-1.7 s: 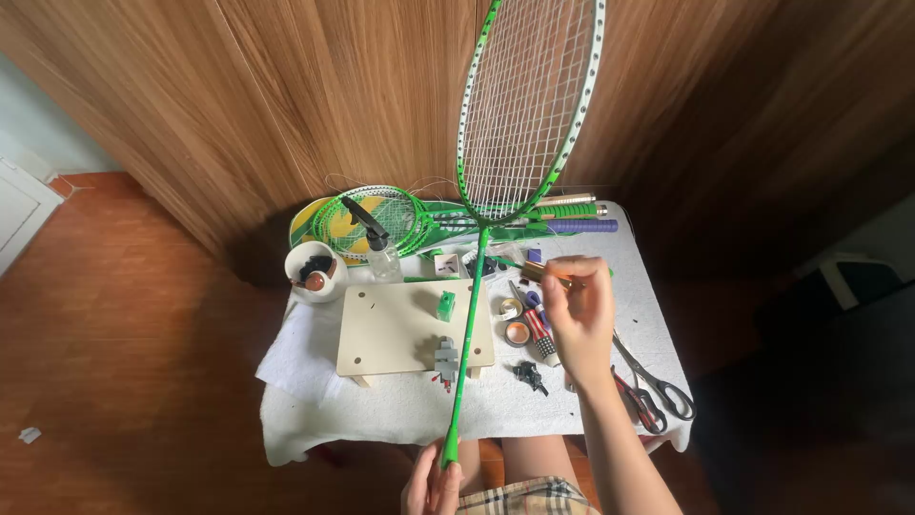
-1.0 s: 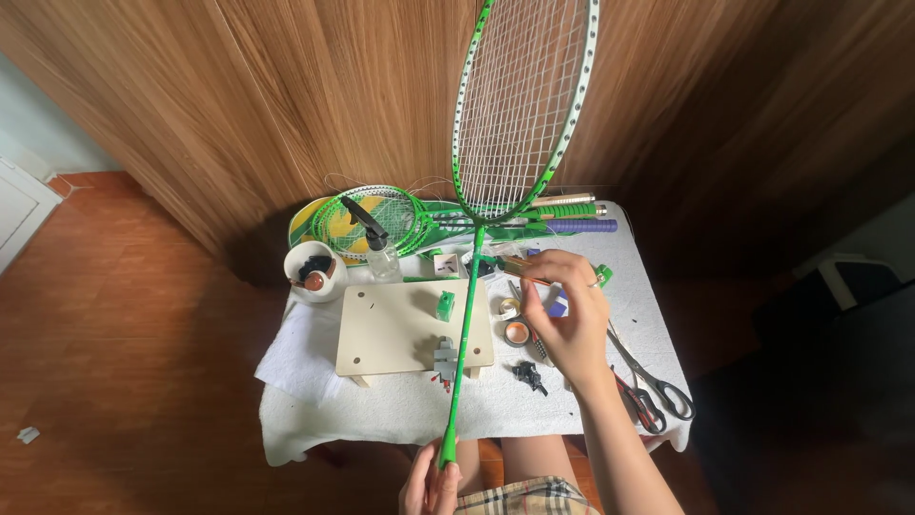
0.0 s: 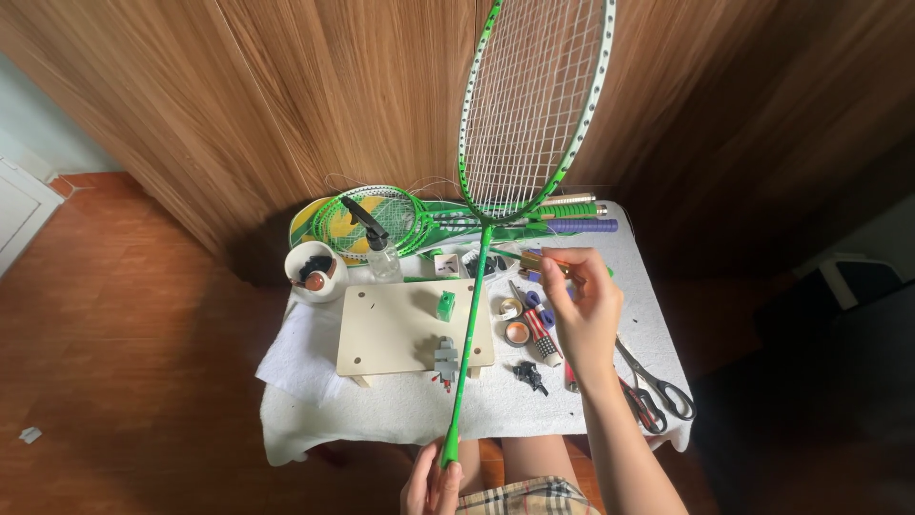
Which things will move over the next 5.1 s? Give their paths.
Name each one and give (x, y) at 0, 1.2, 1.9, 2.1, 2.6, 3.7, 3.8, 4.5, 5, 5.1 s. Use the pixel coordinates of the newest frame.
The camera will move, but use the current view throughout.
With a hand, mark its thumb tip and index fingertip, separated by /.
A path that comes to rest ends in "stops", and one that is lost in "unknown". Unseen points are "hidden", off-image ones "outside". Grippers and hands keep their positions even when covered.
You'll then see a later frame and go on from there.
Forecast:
gold-capped nail polish brush: (530, 262) (530, 257) (531, 291) (527, 294) (523, 303) (529, 299) (526, 301) (527, 304) (531, 298) (529, 295)
right hand: (545, 264)/(548, 259) (542, 260)/(548, 255) (549, 287)/(549, 290) (545, 291)/(547, 296) (539, 305)/(545, 303) (545, 299)/(549, 301) (543, 302)/(548, 303) (541, 306)/(548, 309) (549, 300)/(552, 302) (545, 296)/(548, 298)

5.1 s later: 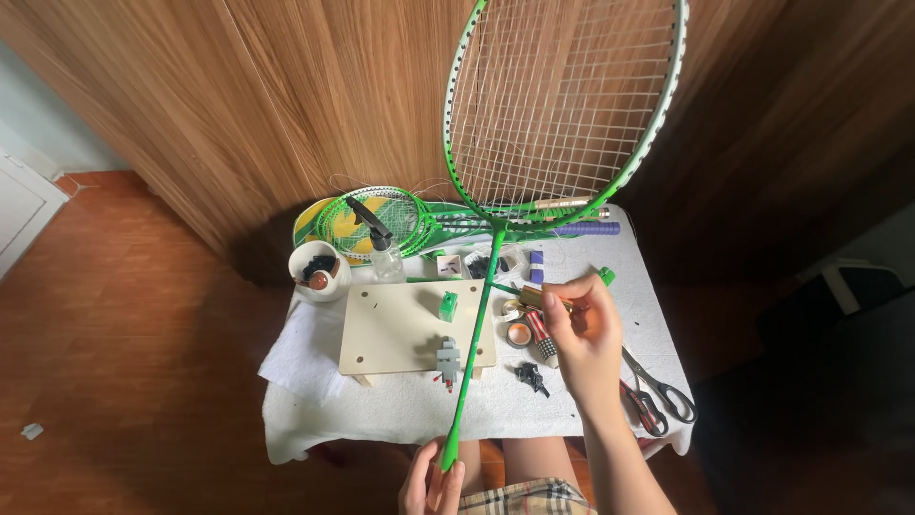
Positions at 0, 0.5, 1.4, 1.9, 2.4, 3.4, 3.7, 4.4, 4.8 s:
gold-capped nail polish brush: (532, 296) (531, 291) (527, 294) (526, 295) (534, 290) (533, 281) (534, 281) (542, 273) (544, 265)
right hand: (548, 298)/(551, 299) (546, 292)/(553, 295) (539, 310)/(543, 299) (542, 311)/(542, 301) (551, 308)/(548, 295) (551, 282)/(542, 274) (553, 284)/(545, 274) (559, 277)/(553, 266) (558, 270)/(554, 259)

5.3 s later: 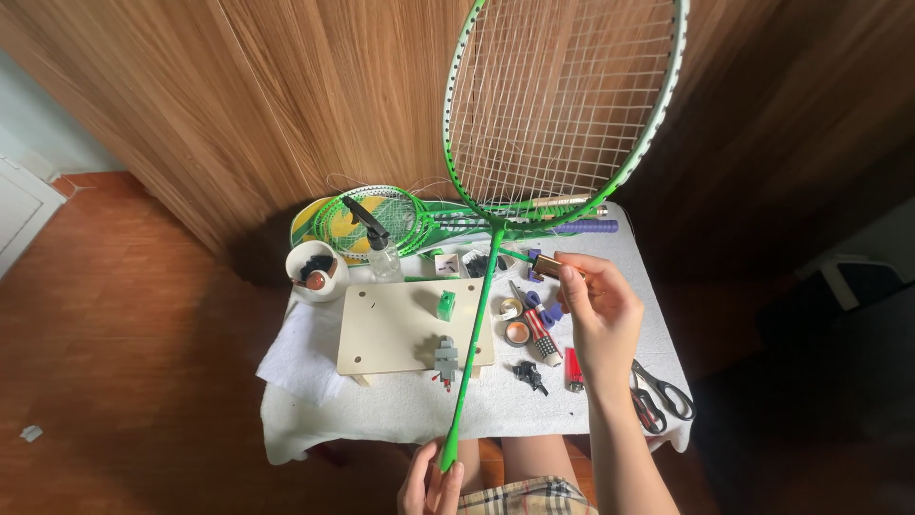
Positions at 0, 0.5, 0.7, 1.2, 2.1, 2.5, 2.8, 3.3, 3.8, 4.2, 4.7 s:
green and white badminton racket: (499, 227) (492, 225) (481, 225) (448, 229) (447, 236) (453, 235) (455, 233) (433, 238) stops
gold-capped nail polish brush: (548, 266) (576, 288) (606, 324) (638, 363) (611, 365) (607, 366) (569, 326) (455, 276) stops
left hand: (455, 461)/(444, 441) (460, 458)/(440, 442) (457, 450)/(439, 427) (458, 447)/(438, 432) (450, 464)/(447, 439) (447, 471)/(461, 456) (448, 476)/(461, 454) (439, 479)/(450, 453) stops
right hand: (563, 271)/(560, 258) (590, 293)/(584, 282) (621, 328)/(612, 322) (651, 372)/(646, 362) (620, 379)/(619, 366) (617, 379)/(614, 366) (581, 343)/(585, 324) (460, 285)/(448, 258) stops

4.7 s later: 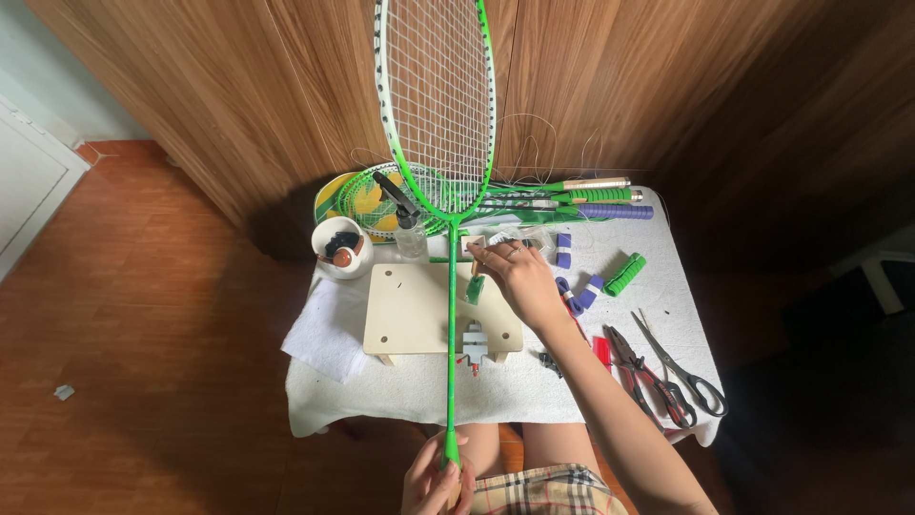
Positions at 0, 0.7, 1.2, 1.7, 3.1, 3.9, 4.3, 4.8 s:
green and white badminton racket: (453, 220) (454, 220) (468, 222) (488, 226) stops
gold-capped nail polish brush: (475, 265) (480, 262) (525, 244) (534, 294) (537, 301) (530, 292) (532, 287) (526, 301)
left hand: (454, 465)/(462, 439) (454, 464)/(464, 440) (463, 464)/(469, 440) (472, 460)/(472, 436) stops
right hand: (480, 272)/(470, 247) (485, 268)/(474, 241) (533, 252)/(540, 238) (558, 287)/(563, 305) (552, 301)/(570, 308) (550, 296)/(565, 301) (546, 293)/(566, 299) (538, 306)/(558, 311)

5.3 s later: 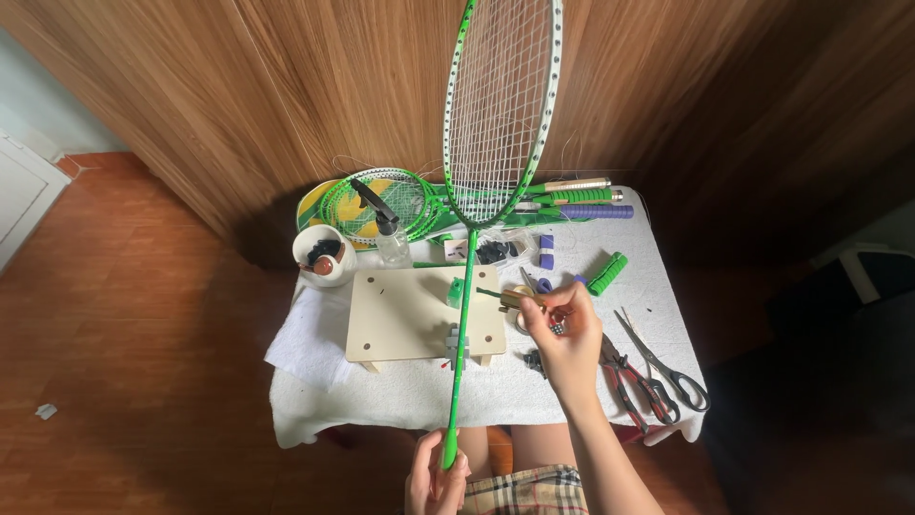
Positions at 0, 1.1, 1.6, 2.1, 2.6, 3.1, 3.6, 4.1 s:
green and white badminton racket: (473, 227) (474, 227) (478, 227) (476, 226) (477, 228) (474, 227) (440, 223) (444, 223)
gold-capped nail polish brush: (512, 299) (504, 310) (510, 309) (523, 307) (524, 305) (516, 312) (556, 289) (538, 282)
left hand: (462, 459)/(454, 432) (462, 459)/(451, 431) (463, 459)/(451, 431) (462, 454)/(443, 429) (461, 455)/(442, 430) (461, 455)/(441, 430) (437, 458)/(461, 435) (431, 461)/(466, 445)
right hand: (526, 304)/(545, 309) (518, 315)/(538, 317) (525, 315)/(543, 317) (540, 310)/(556, 315) (542, 307)/(556, 313) (533, 313)/(546, 317) (586, 287)/(583, 303) (552, 293)/(556, 284)

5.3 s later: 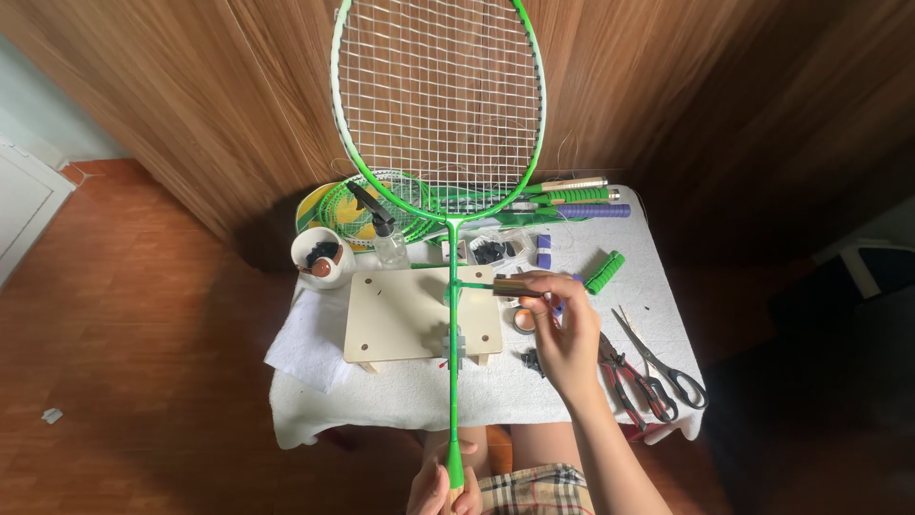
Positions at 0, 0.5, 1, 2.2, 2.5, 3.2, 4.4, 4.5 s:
green and white badminton racket: (453, 222) (452, 223) (457, 224) (479, 226) (478, 226) (479, 229) (463, 206) (472, 190)
gold-capped nail polish brush: (509, 288) (502, 295) (513, 285) (528, 288) (517, 295) (513, 292) (558, 317) (577, 337)
left hand: (432, 466)/(469, 446) (435, 466)/(469, 447) (437, 470)/(471, 448) (445, 471)/(477, 450) (445, 469)/(476, 449) (446, 471)/(475, 454) (440, 434)/(478, 431) (446, 407)/(477, 403)
right hand: (527, 296)/(537, 285) (519, 306)/(526, 291) (535, 297)/(541, 285) (554, 300)/(557, 287) (546, 307)/(548, 295) (542, 304)/(545, 294) (567, 335)/(573, 319) (587, 349)/(590, 335)

